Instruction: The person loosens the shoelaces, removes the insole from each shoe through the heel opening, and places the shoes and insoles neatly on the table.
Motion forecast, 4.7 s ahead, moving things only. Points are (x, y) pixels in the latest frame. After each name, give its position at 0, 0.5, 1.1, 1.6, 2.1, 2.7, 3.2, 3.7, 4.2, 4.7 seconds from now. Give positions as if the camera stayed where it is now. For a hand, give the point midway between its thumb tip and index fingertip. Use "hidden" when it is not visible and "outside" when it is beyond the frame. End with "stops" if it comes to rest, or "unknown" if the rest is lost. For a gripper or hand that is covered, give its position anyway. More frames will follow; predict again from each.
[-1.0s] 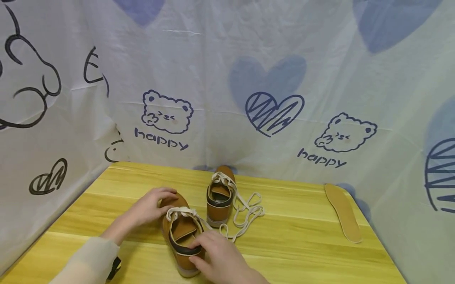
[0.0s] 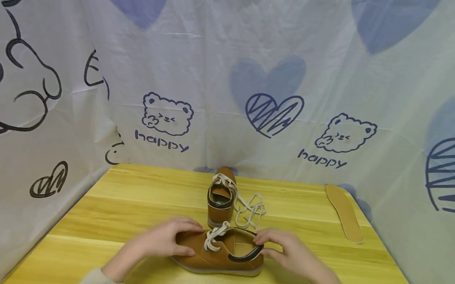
brown lace-up shoe: (219, 252) (231, 252) stops
tan insole: (241, 248) (253, 249) (253, 250) (253, 248) (252, 248) (253, 249) (253, 248) (252, 246) (255, 244) (260, 242)
left hand: (201, 236) (211, 239) stops
right hand: (254, 242) (265, 239) (248, 232) (248, 234) (245, 240) (247, 238) (243, 235) (241, 232) (247, 227) (263, 224)

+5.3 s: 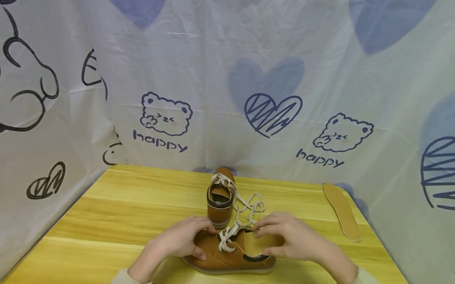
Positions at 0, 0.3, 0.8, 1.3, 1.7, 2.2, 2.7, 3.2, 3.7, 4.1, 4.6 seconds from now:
tan insole: (257, 243) (254, 244) (254, 245) (255, 244) (257, 244) (261, 243) (266, 242) (272, 242) (282, 244) (293, 246) (298, 242)
right hand: (256, 239) (256, 246) (258, 245) (263, 243) (270, 242) (277, 241) (284, 241) (289, 242) (298, 245) (306, 250) (311, 249)

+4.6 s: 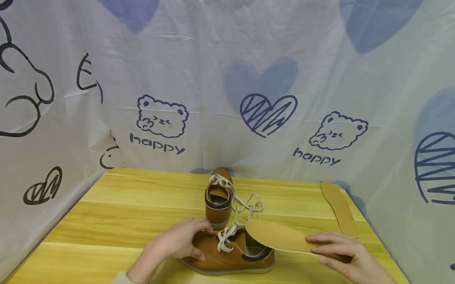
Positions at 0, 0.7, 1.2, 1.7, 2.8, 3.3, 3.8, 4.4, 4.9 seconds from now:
brown lace-up shoe: (227, 252) (228, 252) (228, 252) (228, 252) (228, 252) (228, 252) (226, 253) (201, 242) (183, 229)
tan insole: (295, 240) (306, 195) (312, 192) (316, 204) stops
left hand: (208, 243) (208, 243) (208, 243) (209, 243) (209, 242) (209, 242) (207, 240) (187, 238) (177, 229)
right hand: (308, 247) (306, 207) (306, 199) (307, 204) (289, 201) (262, 229) (255, 237) (221, 236) (197, 226)

